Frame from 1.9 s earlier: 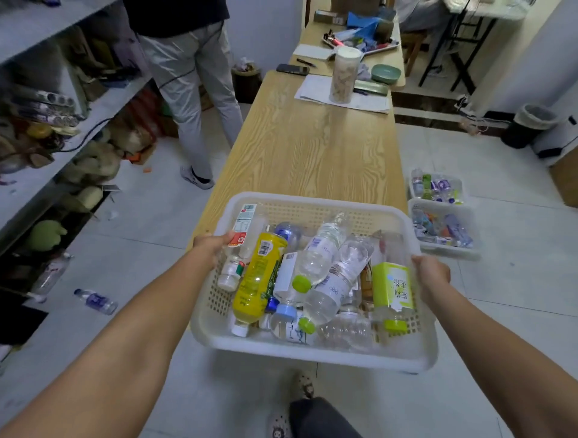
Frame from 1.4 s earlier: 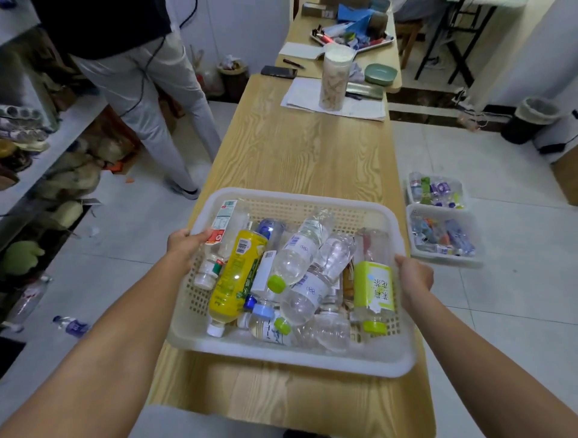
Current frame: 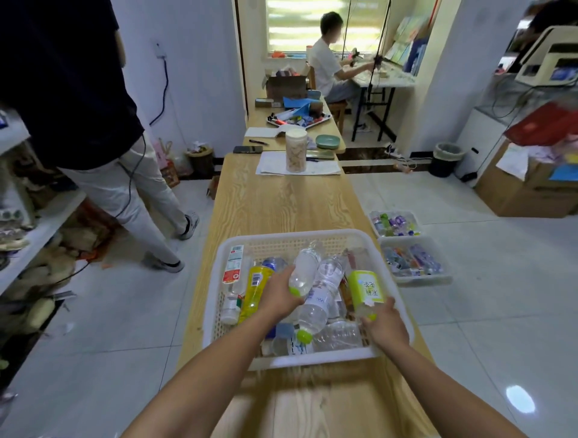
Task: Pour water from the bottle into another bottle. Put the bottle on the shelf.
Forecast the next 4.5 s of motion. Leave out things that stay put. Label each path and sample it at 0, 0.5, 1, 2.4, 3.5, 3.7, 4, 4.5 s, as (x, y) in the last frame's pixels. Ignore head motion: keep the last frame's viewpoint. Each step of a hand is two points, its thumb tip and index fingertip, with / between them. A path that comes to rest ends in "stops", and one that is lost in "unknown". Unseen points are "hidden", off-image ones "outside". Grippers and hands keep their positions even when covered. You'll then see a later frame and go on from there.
clear water bottle with green cap: (305, 269) (290, 256) (284, 287) (287, 282) (356, 346) outside hidden hidden
jasmine tea bottle with lime-green label: (365, 285) (366, 288) (364, 276) (355, 287) (454, 422) outside hidden hidden
left hand: (305, 298)/(294, 264) (282, 222)/(271, 227) (278, 235)/(272, 240) (292, 277)/(282, 263) (388, 337)/(396, 347) outside unknown
right hand: (361, 315)/(387, 301) (365, 316)/(380, 285) (359, 294)/(379, 277) (342, 315)/(364, 277) (424, 430)/(440, 393) outside unknown

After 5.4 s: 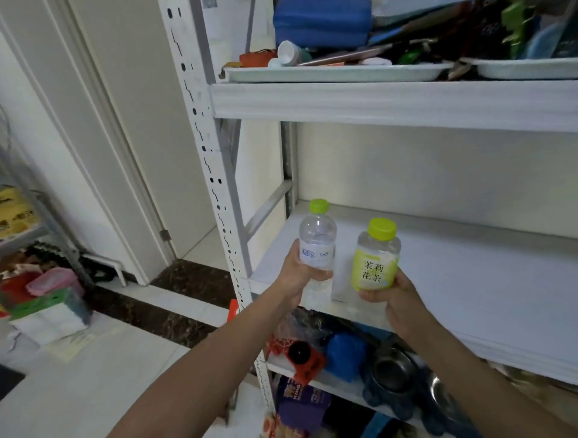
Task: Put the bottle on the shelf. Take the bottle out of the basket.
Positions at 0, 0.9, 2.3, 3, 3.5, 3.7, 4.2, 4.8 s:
clear water bottle with green cap: (317, 248) (307, 235) (311, 205) stops
jasmine tea bottle with lime-green label: (374, 268) (337, 241) (344, 209) stops
left hand: (334, 278)/(320, 247) (309, 271)/(295, 243) (292, 289)/(266, 255) unknown
right hand: (358, 303)/(362, 268) (325, 273)/(342, 250) (324, 291)/(330, 245) unknown

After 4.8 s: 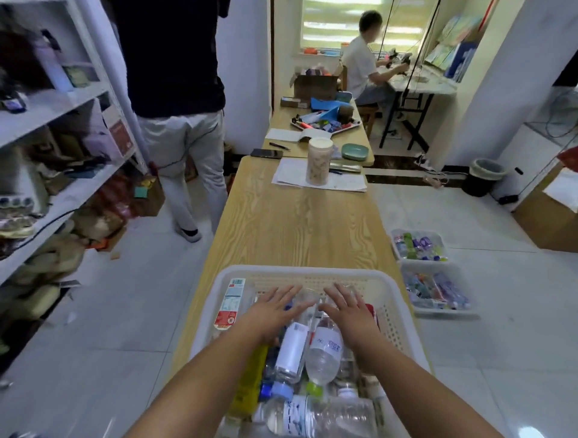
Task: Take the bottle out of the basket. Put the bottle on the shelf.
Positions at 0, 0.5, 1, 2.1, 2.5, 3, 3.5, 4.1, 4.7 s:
white tea bottle with blue cap: (294, 346) (295, 349) (291, 290) hidden hidden hidden hidden hidden hidden
clear water bottle with green cap: (325, 348) (338, 346) (358, 334) hidden hidden hidden hidden hidden hidden
left hand: (277, 330)/(313, 295) (288, 313)/(308, 299) (276, 298)/(268, 266) unknown
right hand: (332, 316)/(318, 298) (346, 353)/(339, 315) (345, 349)/(357, 335) unknown

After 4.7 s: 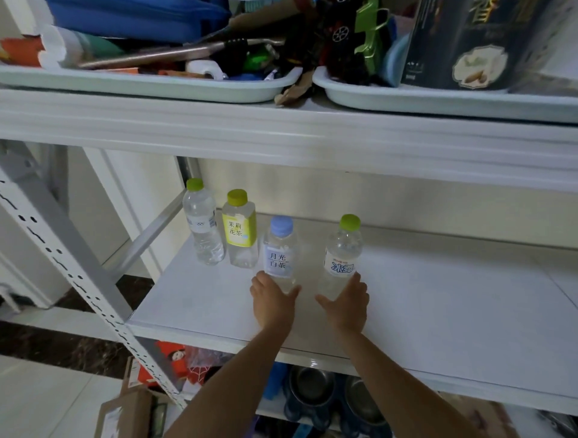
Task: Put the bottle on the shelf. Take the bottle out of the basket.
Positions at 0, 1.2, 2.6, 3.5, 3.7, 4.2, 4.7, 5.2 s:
white tea bottle with blue cap: (280, 256) (274, 236) stops
clear water bottle with green cap: (340, 261) (325, 237) stops
left hand: (300, 285)/(268, 278) (290, 270)/(256, 258) unknown
right hand: (316, 295)/(352, 274) (304, 282)/(344, 263) unknown

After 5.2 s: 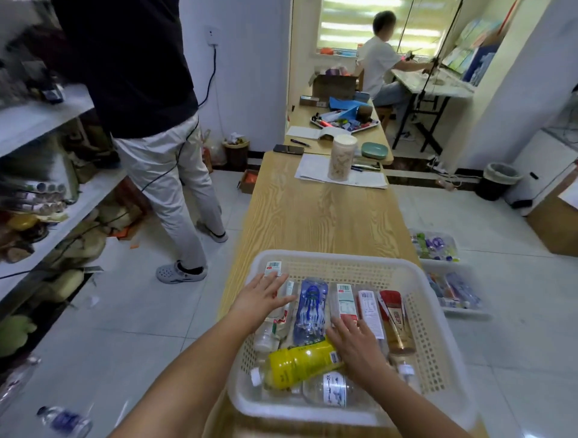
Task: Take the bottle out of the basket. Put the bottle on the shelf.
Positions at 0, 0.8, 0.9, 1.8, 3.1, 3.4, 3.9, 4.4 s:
yellow drink bottle with white cap: (303, 363) (423, 321) (427, 323) outside hidden hidden hidden hidden
clear bottle with red and white label: (272, 305) (294, 270) (302, 266) (383, 369) hidden hidden hidden hidden
left hand: (258, 308)/(296, 288) (301, 250)/(301, 263) (305, 242)/(309, 255) (397, 312)/(402, 332) unknown
right hand: (345, 397)/(331, 337) (401, 346)/(426, 338) (410, 337)/(413, 333) outside unknown

